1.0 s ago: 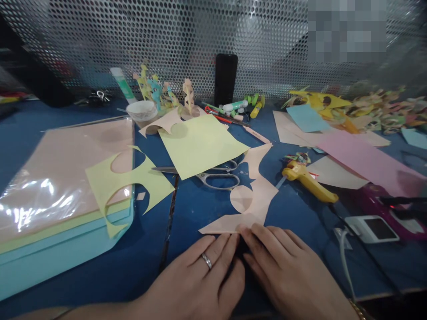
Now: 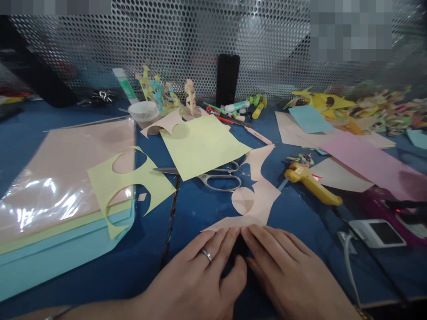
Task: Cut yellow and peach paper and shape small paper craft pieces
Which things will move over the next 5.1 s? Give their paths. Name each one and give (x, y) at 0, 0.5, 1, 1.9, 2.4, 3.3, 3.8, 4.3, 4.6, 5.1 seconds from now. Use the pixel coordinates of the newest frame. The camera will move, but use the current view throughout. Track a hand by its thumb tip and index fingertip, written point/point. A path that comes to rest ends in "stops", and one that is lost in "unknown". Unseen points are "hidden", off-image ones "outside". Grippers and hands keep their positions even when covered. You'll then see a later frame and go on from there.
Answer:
peach paper offcut strip: (259, 206) (260, 205) (260, 201) (262, 196) (259, 191) (253, 182) (247, 186) (241, 188) (241, 188) (244, 190)
left hand: (237, 282)/(241, 255) (237, 279)/(239, 249) (238, 277)/(242, 250) (235, 280)/(238, 245) (252, 305)/(248, 299) (237, 232)/(243, 235) (261, 163)/(254, 174) (254, 160)/(254, 168) (257, 159)/(251, 173) (261, 170)/(264, 167)
right hand: (257, 260)/(242, 237) (256, 258)/(243, 242) (254, 247)/(242, 226) (263, 230)/(253, 228) (267, 224)/(254, 223) (260, 210)/(248, 213) (253, 174)/(250, 185) (252, 180)/(249, 187) stops

